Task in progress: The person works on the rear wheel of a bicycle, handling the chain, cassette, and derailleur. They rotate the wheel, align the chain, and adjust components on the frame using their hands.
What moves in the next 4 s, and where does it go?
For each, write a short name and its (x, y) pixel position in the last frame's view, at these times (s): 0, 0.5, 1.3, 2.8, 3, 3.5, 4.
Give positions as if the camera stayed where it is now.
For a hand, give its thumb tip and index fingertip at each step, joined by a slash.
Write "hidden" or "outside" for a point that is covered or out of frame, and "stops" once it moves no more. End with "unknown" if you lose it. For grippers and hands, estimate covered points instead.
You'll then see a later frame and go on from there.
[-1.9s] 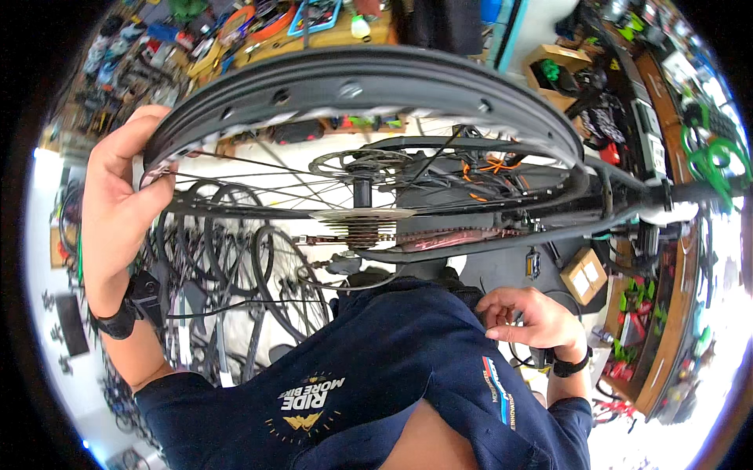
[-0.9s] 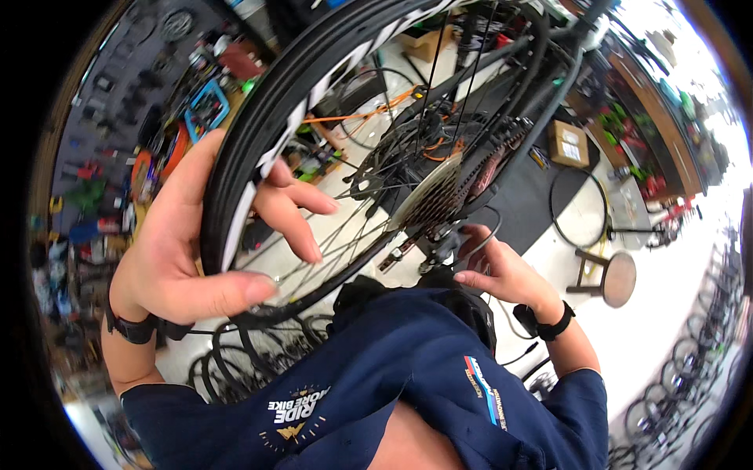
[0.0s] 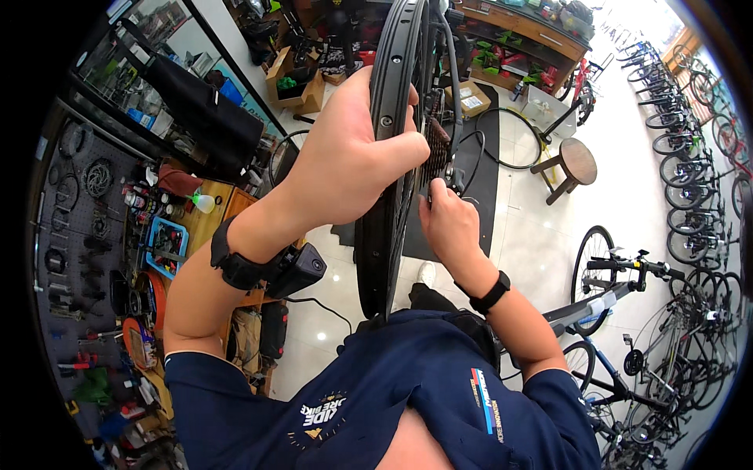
black bicycle rear wheel: (398, 147) (397, 158) (404, 182) (264, 326) (223, 356) (123, 415) (94, 409)
rear derailleur: (448, 182) (445, 199) (452, 197) (427, 210) (427, 210) hidden hidden
left hand: (418, 139)/(414, 104) (411, 168)/(408, 138) (409, 228)/(404, 202) (289, 383)/(279, 372) (245, 406)/(233, 395) (156, 442)/(135, 433) unknown
right hand: (421, 200)/(437, 199) (421, 238)/(434, 228) (427, 245)/(441, 232) (374, 315)/(356, 297) (337, 310)/(319, 293) (178, 370)/(160, 348) (127, 414)/(112, 401)

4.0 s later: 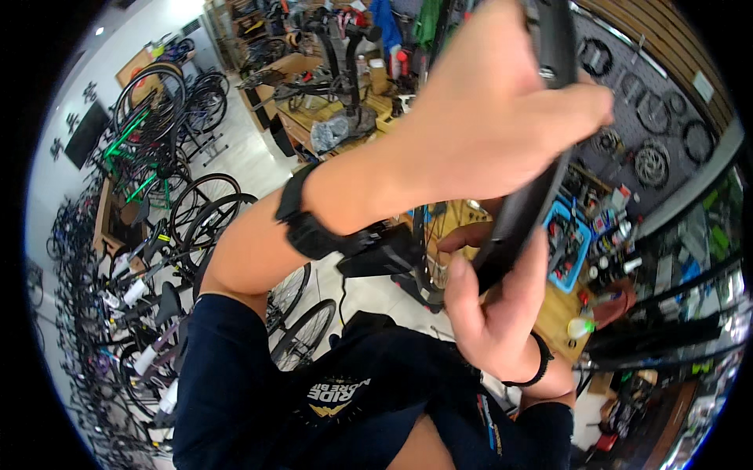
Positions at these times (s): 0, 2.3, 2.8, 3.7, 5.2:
black bicycle rear wheel: (506, 176) (403, 22) (399, 32) (388, 40) (360, 36)
black truing stand axle knob: hidden (315, 26) (323, 28) (319, 24) (267, 16)
left hand: (638, 98)/(602, 67) (312, 30)/(317, 23) (326, 18)/(326, 36) (321, 20)/(328, 31) (271, 36)/(281, 12)
right hand: (445, 259)/(483, 218) outside outside outside outside

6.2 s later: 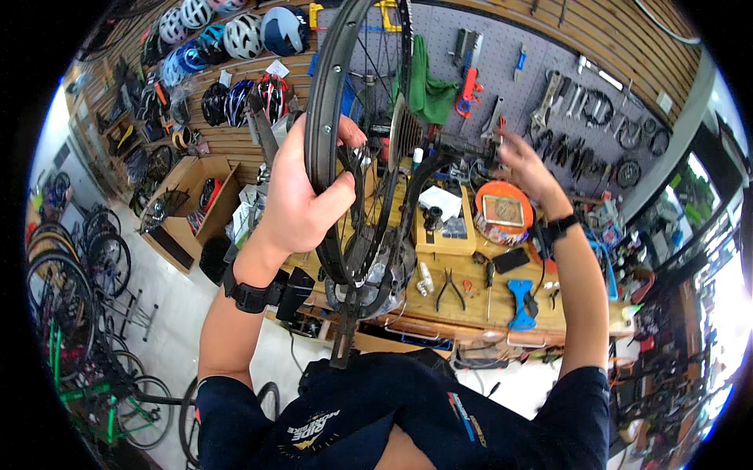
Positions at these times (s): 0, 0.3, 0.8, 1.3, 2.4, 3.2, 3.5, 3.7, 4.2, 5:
black bicycle rear wheel: (362, 135) (363, 142) (371, 129) (376, 123) (389, 158) (389, 158) (389, 158) (359, 160) (373, 181) (373, 181)
black truing stand axle knob: hidden hidden hidden hidden (311, 122) (306, 121) (280, 124) (280, 124) (280, 124) hidden
black truing stand axle knob: (494, 153) (497, 156) (493, 157) (497, 156) hidden (502, 153) (473, 149) stops
left hand: (345, 177)/(351, 132) (350, 182)/(358, 139) (361, 201)/(352, 158) (362, 221)/(358, 170) (323, 100)/(319, 116) (312, 103)/(319, 107) (311, 151)/(303, 143) (330, 269)/(324, 271) (341, 275)/(339, 284) (341, 268)/(333, 274)
right hand: (510, 131)/(494, 137) (519, 138)/(491, 154) (495, 144)/(481, 177) (507, 145)/(484, 167) (505, 139)/(502, 147) (499, 134)/(498, 158) (488, 135)/(503, 133) (373, 165)/(388, 162) (372, 317)/(384, 310) (362, 320)/(363, 303)

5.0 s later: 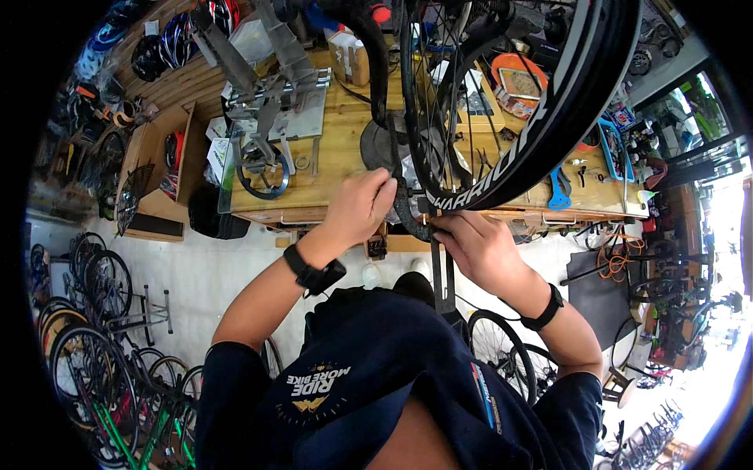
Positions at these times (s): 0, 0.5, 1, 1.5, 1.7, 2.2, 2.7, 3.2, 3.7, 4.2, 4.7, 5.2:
black bicycle rear wheel: (500, 65) (500, 65) (500, 65) (500, 65) (476, 74) (494, 77) stops
left hand: (396, 182)/(381, 191) (388, 169)/(384, 205) (391, 169)/(385, 203) (398, 175)/(389, 191) (392, 167)/(389, 208) (398, 191)/(391, 185) (394, 170)/(386, 196) (385, 162)/(377, 200) (391, 178)/(383, 187) (387, 181)/(384, 202) (386, 172)/(385, 198) (376, 174)/(378, 192)
right hand: (442, 241)/(440, 220) (446, 244)/(440, 226) (438, 231)/(445, 226) (487, 255)/(497, 242) (580, 192)/(599, 175) (465, 276)/(491, 274) (468, 262)/(475, 271) (423, 212)/(415, 202) (425, 200)/(413, 197) (422, 204)/(412, 197) (432, 203)/(408, 193) (423, 204)/(399, 196)

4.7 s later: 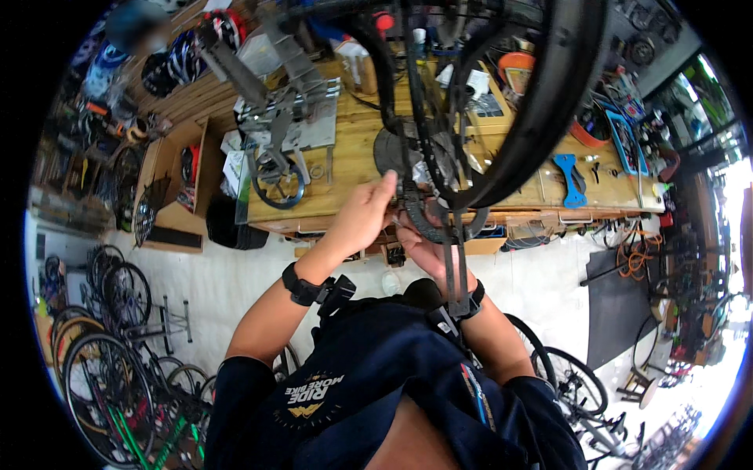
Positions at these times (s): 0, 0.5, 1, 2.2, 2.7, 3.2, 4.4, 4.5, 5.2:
left hand: (395, 176)/(396, 202) (385, 179)/(389, 197) (273, 71)/(278, 73) outside/(302, 12) outside/(293, 5) (332, 208)/(339, 217) (390, 311)/(382, 313) (394, 322)/(387, 325) (400, 329)/(397, 331)
right hand: (442, 205)/(419, 196) (434, 207)/(411, 200) (527, 160)/(515, 171) (550, 2)/(548, 19) (551, 14)/(556, 24) unknown

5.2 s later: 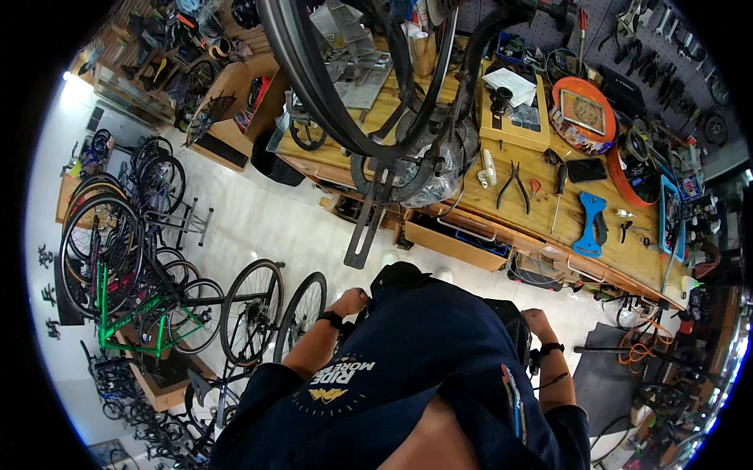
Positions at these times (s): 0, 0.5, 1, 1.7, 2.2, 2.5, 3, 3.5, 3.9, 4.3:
left hand: (366, 299)/(363, 301) (370, 301)/(367, 303) (368, 298)/(367, 302) (371, 297)/(367, 301) (371, 298)/(368, 301) (377, 298)/(374, 299) (395, 305)/(392, 311) (388, 318)/(386, 320) stops
right hand: (520, 312)/(520, 316) (512, 325)/(511, 328) (510, 322)/(508, 324) (510, 326)/(507, 329) (507, 326)/(504, 328) (518, 333)/(514, 333) (547, 344)/(543, 344) (536, 311)/(536, 314) (522, 320)/(522, 329) (523, 320)/(523, 331)

